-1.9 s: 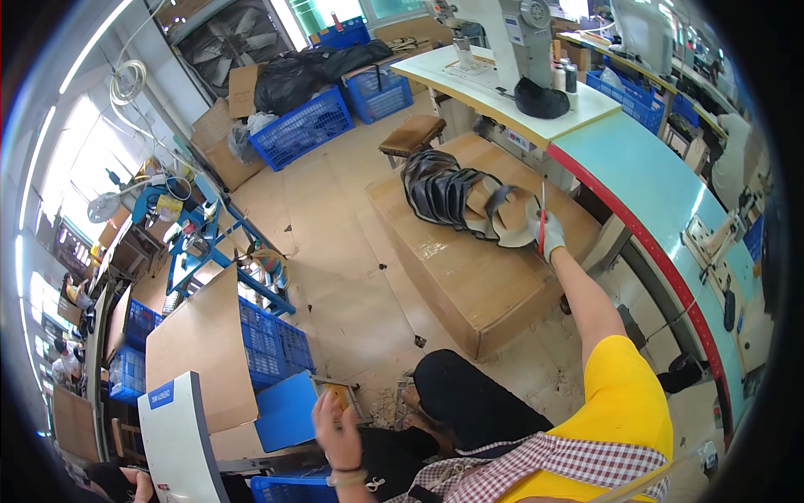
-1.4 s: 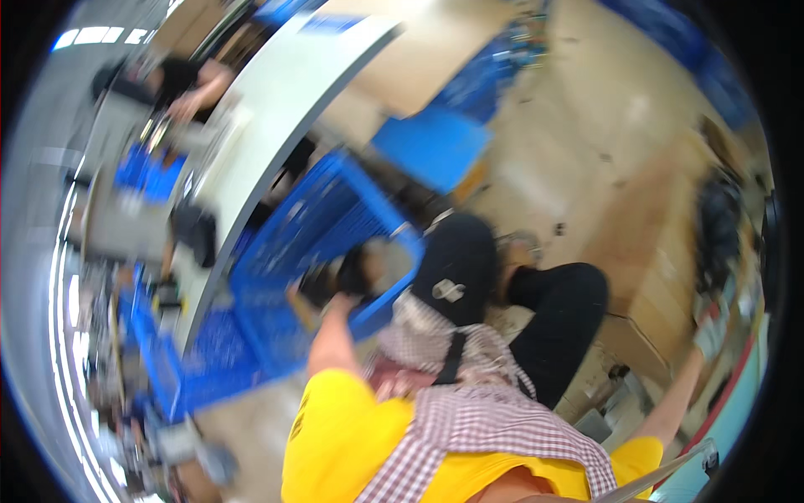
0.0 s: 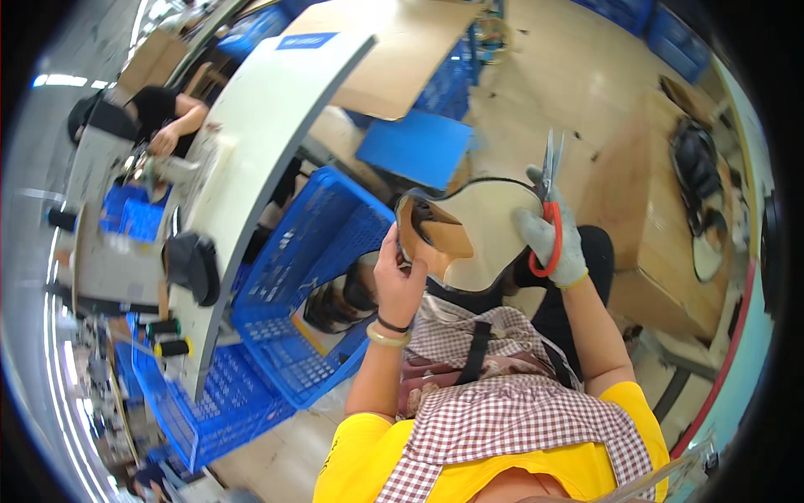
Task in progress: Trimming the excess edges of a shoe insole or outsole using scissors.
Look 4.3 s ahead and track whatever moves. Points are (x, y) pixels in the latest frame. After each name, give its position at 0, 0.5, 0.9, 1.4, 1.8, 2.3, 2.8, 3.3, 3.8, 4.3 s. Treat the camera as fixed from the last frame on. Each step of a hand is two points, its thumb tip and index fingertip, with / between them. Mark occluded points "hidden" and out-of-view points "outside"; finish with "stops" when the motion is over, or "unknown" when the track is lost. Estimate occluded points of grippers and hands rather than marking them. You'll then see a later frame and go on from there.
red-handled scissors: (549, 207) (615, 236) (603, 214) (622, 243) (590, 326) (582, 328) (579, 328) (575, 312) (580, 318) (573, 317)
black shoe upper with cream lining: (465, 235) (552, 262) (549, 269) (529, 238) (524, 233) (512, 232) stops
left hand: (418, 257)/(403, 224) (524, 243)/(530, 257) (546, 311)/(543, 303) (528, 277)/(521, 278) (542, 287)/(549, 282) (543, 280)/(550, 273) (538, 274)/(542, 268) (536, 275)/(543, 268) (527, 272)/(534, 268) (536, 265)/(536, 264)
right hand: (523, 216)/(531, 180) (606, 235)/(618, 223) (599, 216)/(604, 216) (610, 236)/(623, 227) (597, 333)/(585, 307) (597, 333)/(570, 314) (593, 330)/(563, 320) (587, 310)/(561, 310) stops

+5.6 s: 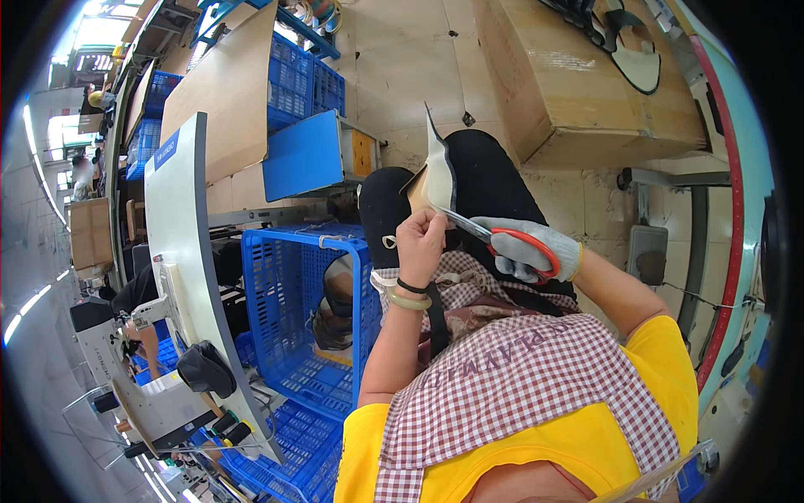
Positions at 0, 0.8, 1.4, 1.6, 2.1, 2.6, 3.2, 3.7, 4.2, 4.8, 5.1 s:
red-handled scissors: (490, 236) (486, 249) (492, 245) (495, 237) (511, 258) (510, 255) (515, 248) (521, 242) (514, 237) (512, 227) (507, 223)
black shoe upper with cream lining: (435, 174) (449, 175) (456, 174) (457, 177) (469, 203) (459, 206) (468, 200) (468, 197) stops
left hand: (441, 213)/(445, 228) (449, 230)/(451, 240) (473, 241)/(475, 252) (476, 258)/(478, 268) (464, 306)/(462, 309) (454, 268)/(445, 273) (477, 230)/(472, 230) (482, 229)/(476, 230) (485, 233)/(482, 233) (490, 239)/(488, 234) (493, 241)/(492, 237)
right hand: (494, 239)/(476, 226) (495, 243)/(477, 234) (501, 235)/(481, 237) (507, 227)/(487, 229) (520, 249)/(501, 243) (519, 258)/(506, 241) (525, 249)/(505, 237) (535, 229)/(508, 232) (518, 239)/(506, 225) (516, 230)/(504, 219) (516, 223)/(502, 217)

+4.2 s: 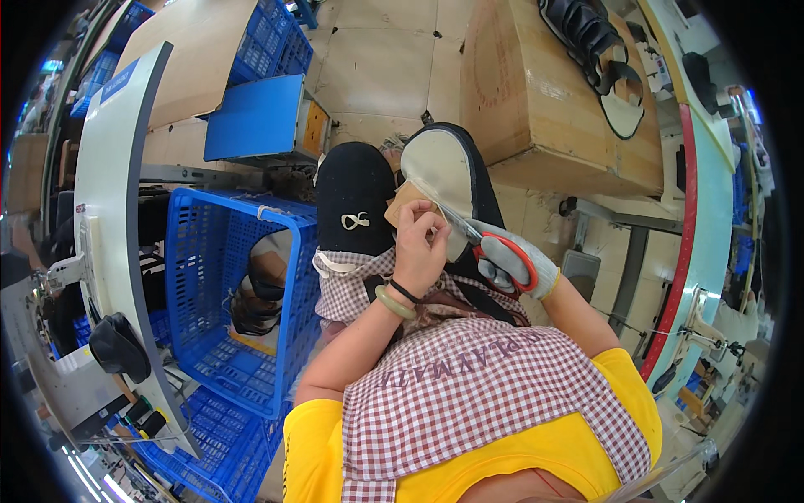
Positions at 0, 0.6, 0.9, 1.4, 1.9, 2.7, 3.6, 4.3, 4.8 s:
red-handled scissors: (477, 239) (476, 230) (474, 224) (476, 236) (476, 235) (468, 230) (465, 216) (487, 219) (484, 204)
black shoe upper with cream lining: (436, 187) (437, 186) (435, 186) (439, 191) (442, 191) (442, 190) (438, 185) (452, 191) (445, 175)
left hand: (446, 231)/(443, 230) (450, 237)/(449, 232) (453, 240)/(453, 236) (437, 206)/(435, 206) (439, 210)/(441, 213) (448, 223)/(446, 219) (449, 233)/(441, 231) (420, 201)/(418, 193) (422, 172)/(422, 162)
right hand: (485, 242)/(468, 227) (483, 233)/(467, 220) (487, 226)/(467, 217) (476, 246)/(464, 225) (478, 240)/(466, 223) (474, 231)/(462, 221) (476, 203)/(468, 225) (511, 236)/(475, 221) (498, 209)/(481, 195)

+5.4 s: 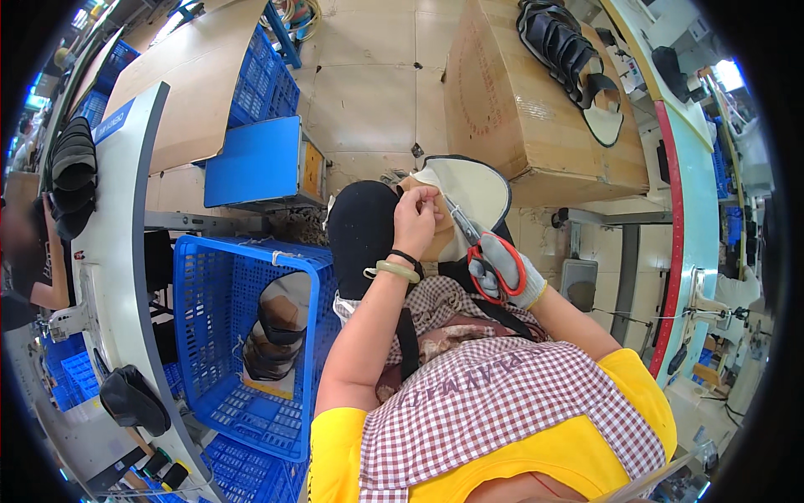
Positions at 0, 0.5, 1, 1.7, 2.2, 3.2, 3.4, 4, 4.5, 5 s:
red-handled scissors: (475, 243) (475, 244) (481, 259) (476, 252) (478, 243) (481, 247) (480, 245) (485, 234) (479, 232) (477, 228)
black shoe upper with cream lining: (455, 206) (461, 206) (468, 224) (469, 218) (471, 217) (474, 218) (473, 217) (471, 219) (463, 227) (462, 227)
left hand: (431, 199)/(437, 194) (437, 196)/(444, 193) (445, 227)/(448, 216) (445, 218)/(450, 211) (447, 218)/(450, 207) (452, 201)/(454, 207) (452, 202)/(454, 207) (450, 204)/(451, 210) (450, 219)/(451, 226) (441, 205)/(446, 222)
right hand: (486, 237)/(470, 245) (477, 248)/(467, 235) (476, 269)/(474, 248) (469, 258)/(469, 236) (471, 251)/(471, 235) (481, 254)/(475, 239) (479, 254)/(475, 238) (487, 244)/(477, 234) (482, 224)/(481, 243) (479, 224)/(482, 244)

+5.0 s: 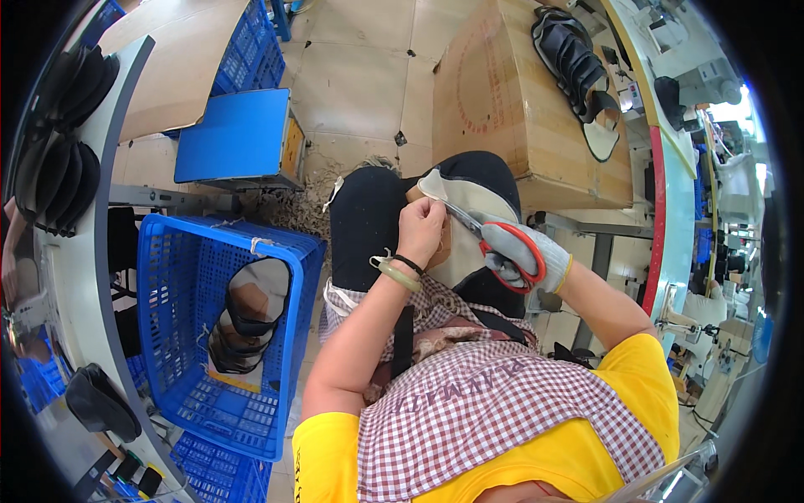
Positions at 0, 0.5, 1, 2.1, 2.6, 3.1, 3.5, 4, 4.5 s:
red-handled scissors: (485, 231) (468, 223) (451, 226) (444, 238) (440, 254) (477, 272) (499, 262) (493, 258) (500, 203)
black shoe upper with cream lining: (460, 226) (456, 224) (465, 217) (445, 224) (425, 205) (456, 216) (450, 220) (447, 220) (458, 244)
left hand: (440, 201)/(444, 219) (439, 215)/(440, 230) (433, 222)/(436, 239) (387, 203)/(390, 209) (397, 228)/(403, 228) (450, 261)/(451, 260) (445, 290)/(443, 293) (432, 255)/(448, 222) (430, 203)/(451, 229)
right hand: (489, 228)/(486, 247) (475, 213)/(476, 237) (449, 208)/(449, 238) (451, 242)/(432, 240) (463, 251)/(435, 264) (497, 262)/(474, 286) (515, 251)/(494, 276) (495, 267)/(477, 256) (500, 219)/(478, 186)

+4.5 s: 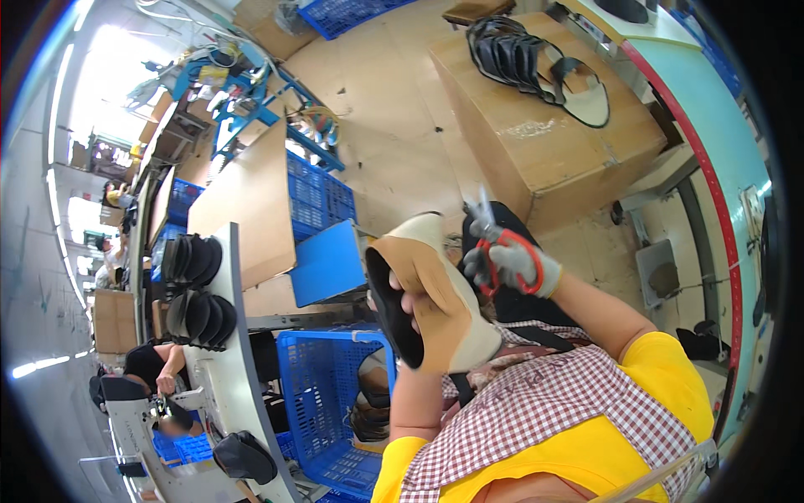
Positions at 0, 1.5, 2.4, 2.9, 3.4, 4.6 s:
red-handled scissors: (492, 239) (527, 213) (537, 217) (630, 125) (622, 113) (488, 197)
black shoe upper with cream lining: (427, 294) (482, 260) (491, 244) (602, 92) (569, 106) (569, 106)
black shoe upper with cream lining: (373, 379) (373, 379) (373, 379) (373, 379) (373, 379) (359, 392)
left hand: (379, 281)/(389, 291) (491, 268)/(485, 265) (455, 261)/(441, 245) (459, 249)/(451, 227) (375, 384)/(370, 386) (362, 408)/(350, 403)
right hand: (493, 253)/(473, 234) (515, 231)/(517, 206) (522, 225)/(525, 198) (618, 124)/(622, 126) (628, 107)/(629, 114) (472, 198)/(456, 171)

